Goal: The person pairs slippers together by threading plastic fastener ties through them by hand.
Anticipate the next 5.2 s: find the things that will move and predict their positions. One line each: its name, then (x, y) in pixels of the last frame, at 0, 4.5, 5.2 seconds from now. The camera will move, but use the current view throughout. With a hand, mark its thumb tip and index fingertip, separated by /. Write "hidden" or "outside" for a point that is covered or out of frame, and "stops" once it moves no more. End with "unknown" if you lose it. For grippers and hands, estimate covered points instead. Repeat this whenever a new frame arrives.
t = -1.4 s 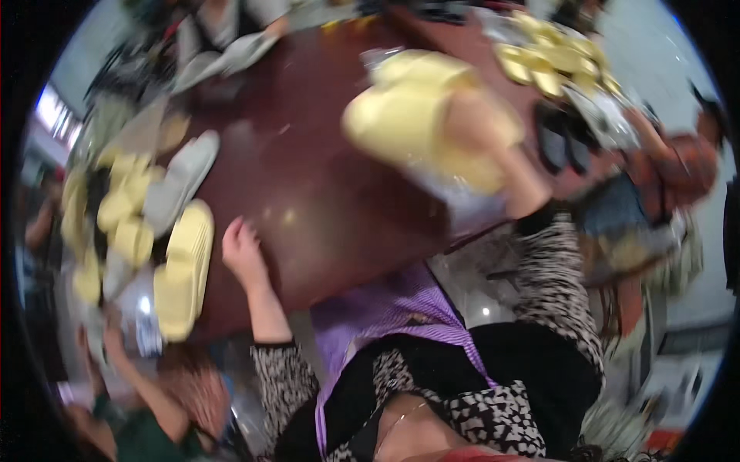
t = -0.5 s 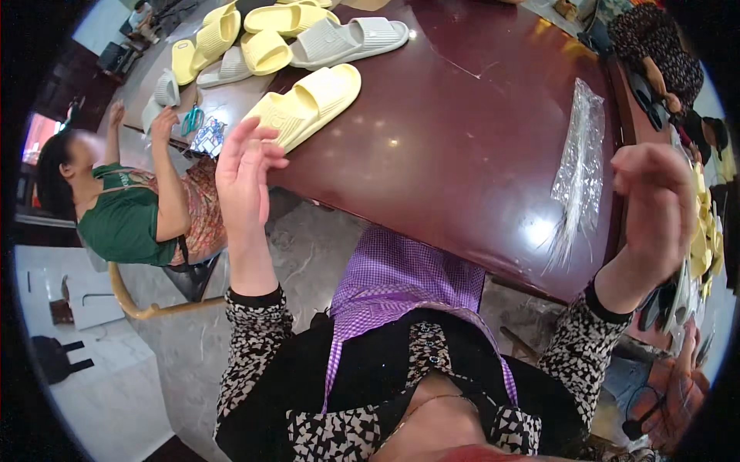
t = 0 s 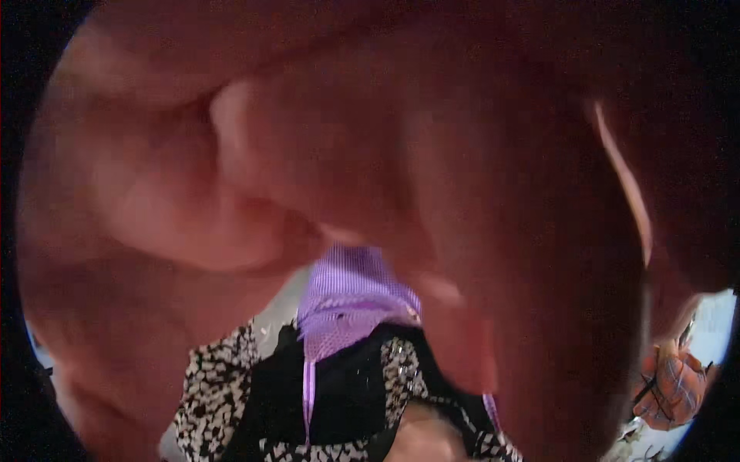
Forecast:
left hand: (170, 301)/(269, 24) (108, 243)/(93, 210) (216, 171)/(219, 160)
right hand: (644, 212)/(607, 241) (592, 453)/outside (442, 231)/(438, 220)

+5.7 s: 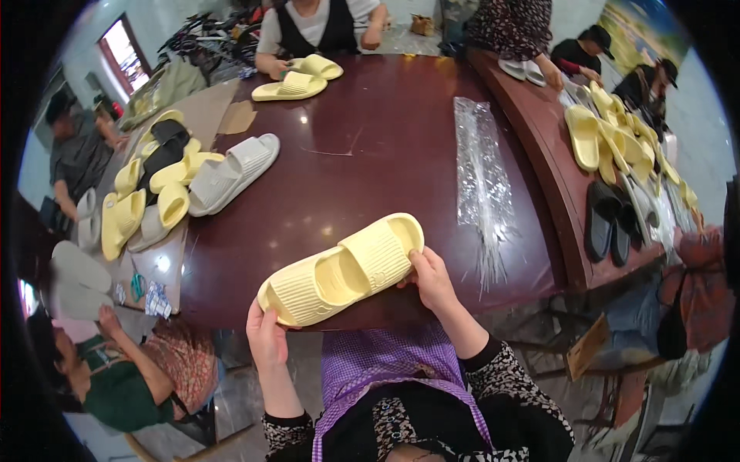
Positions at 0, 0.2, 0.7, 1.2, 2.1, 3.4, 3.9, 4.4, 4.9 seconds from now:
yellow slipper (left foot): (312, 286) (299, 289) (303, 255) (317, 255) stops
clear plastic fastener tie: hidden hidden hidden hidden (469, 249) (481, 269) (524, 255) (541, 271) (602, 293)
left hand: (267, 306)/(266, 288) (254, 304)/(252, 287) (266, 206)/(268, 191) (420, 268)/(417, 258) (455, 262)/(449, 262) (481, 276)/(483, 269) (484, 243)/(491, 229) (485, 238)/(488, 219) (486, 235)/(490, 215)
right hand: (408, 251)/(396, 250) (421, 246)/(410, 246) (400, 198)/(397, 195) (511, 245)/(510, 240) (487, 247)/(487, 236) (491, 252)/(488, 243) (523, 256)/(519, 251) (534, 271)/(531, 268) (627, 315)/(624, 306)

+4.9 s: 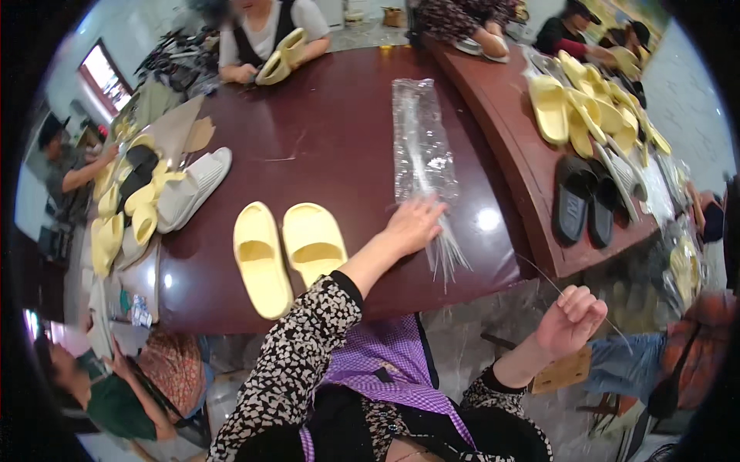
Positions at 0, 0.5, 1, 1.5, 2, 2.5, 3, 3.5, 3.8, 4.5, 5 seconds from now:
yellow slipper (left foot): (261, 260) (261, 260) (261, 260) (261, 260) (261, 260) (261, 260) (261, 260) (261, 260) (261, 260) (272, 251) (279, 263)
clear plastic fastener tie: (563, 293) (437, 285) (360, 300) (337, 325) (336, 339) (316, 300) (303, 267) (306, 263) (300, 257) (296, 241) (299, 251)
left hand: (439, 227)/(444, 205) (367, 299)/(361, 283) (322, 313)/(317, 295) (302, 340)/(294, 330) (312, 348)/(306, 341) (299, 312)/(293, 309) (290, 277)/(285, 276) (288, 263)/(282, 260) (287, 258)/(283, 254) (292, 252)/(287, 247) (294, 261)/(289, 258)
right hand: (596, 320)/(592, 310) (490, 275)/(478, 273) (383, 285)/(366, 291) (354, 281)/(350, 275) (349, 313)/(350, 310) (327, 263)/(330, 259) (329, 262)/(327, 254) (333, 200)/(342, 202) (322, 198)/(328, 196) (275, 194)/(276, 192) (273, 209)/(275, 209)

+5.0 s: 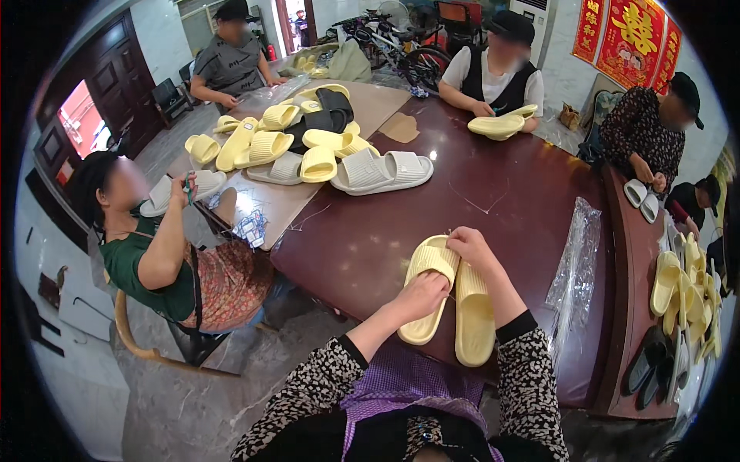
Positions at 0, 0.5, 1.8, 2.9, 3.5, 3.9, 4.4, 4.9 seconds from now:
clear plastic fastener tie: (453, 289) (458, 275) (468, 256) (468, 254) (464, 258) (466, 260) (474, 246) (467, 248)
left hand: (447, 294)/(444, 289) (446, 268)/(449, 256) (465, 244)/(468, 245) (460, 246)/(464, 245) (460, 249)/(462, 249) (464, 253)/(468, 255) (408, 231)/(408, 220) (395, 239)/(397, 233)
right hand: (451, 242)/(451, 243) (478, 233)/(475, 235) (473, 254)/(472, 251) (471, 251)/(469, 249) (468, 254)/(467, 253) (472, 255)/(471, 255) (485, 288)/(485, 282) (453, 288)/(459, 292)

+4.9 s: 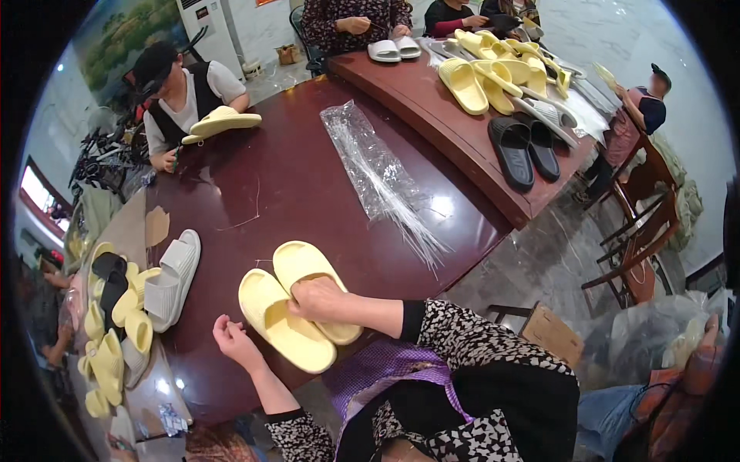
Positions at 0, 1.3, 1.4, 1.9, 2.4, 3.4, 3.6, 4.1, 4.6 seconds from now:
yellow slipper (left foot): (284, 321) (502, 88) stops
yellow slipper (right foot): (317, 289) (500, 82) stops
light grey slipper (left foot): (166, 296) (166, 301) (173, 299) (234, 308) (255, 324) (292, 314) (290, 314) stops
light grey slipper (right foot): (180, 260) (178, 260) (185, 254) (263, 250) (303, 265) (332, 285) (327, 282) stops
left hand: (226, 322)/(222, 316) (169, 305)/(168, 303) (178, 308)/(178, 304) (239, 334)/(238, 327) (255, 353)/(254, 346) (259, 308)/(252, 293) (272, 320)/(262, 303) (272, 324)/(258, 307) (381, 259)/(382, 246)
right hand: (293, 306)/(302, 300) (372, 284)/(364, 280) (373, 285)/(365, 282) (334, 251)/(327, 247) (336, 235)/(330, 245) (325, 242)/(324, 234) (393, 238)/(393, 232) (425, 221)/(426, 219) (412, 236)/(412, 237)

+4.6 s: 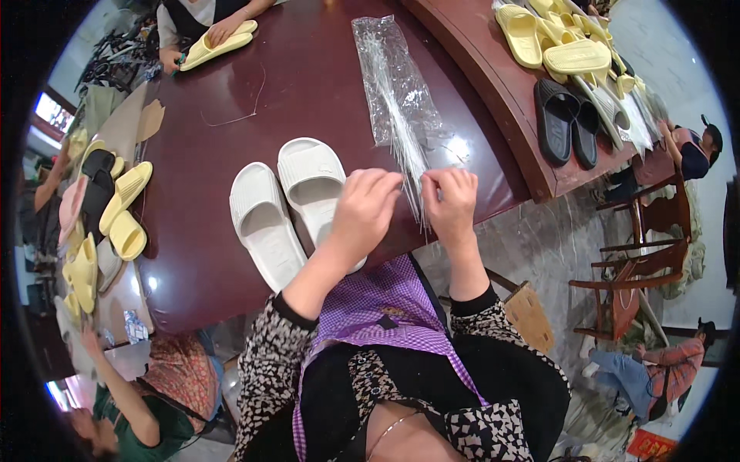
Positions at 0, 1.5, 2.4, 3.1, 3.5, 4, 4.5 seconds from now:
clear plastic fastener tie: (420, 185) (381, 203) (339, 294) (321, 256) (351, 232) (365, 252) (332, 242)
left hand: (388, 193)/(393, 179) (348, 243)/(351, 238) (294, 293)/(299, 287) (290, 256)/(294, 242) (337, 265)/(348, 255) (330, 295)/(327, 292) (308, 253)/(305, 251)
right hand: (429, 177)/(430, 178) (411, 131)/(414, 123) (420, 122)/(425, 113) (336, 259)/(330, 254) (355, 195)/(347, 191) (369, 214)/(368, 211) (348, 202)/(352, 199)

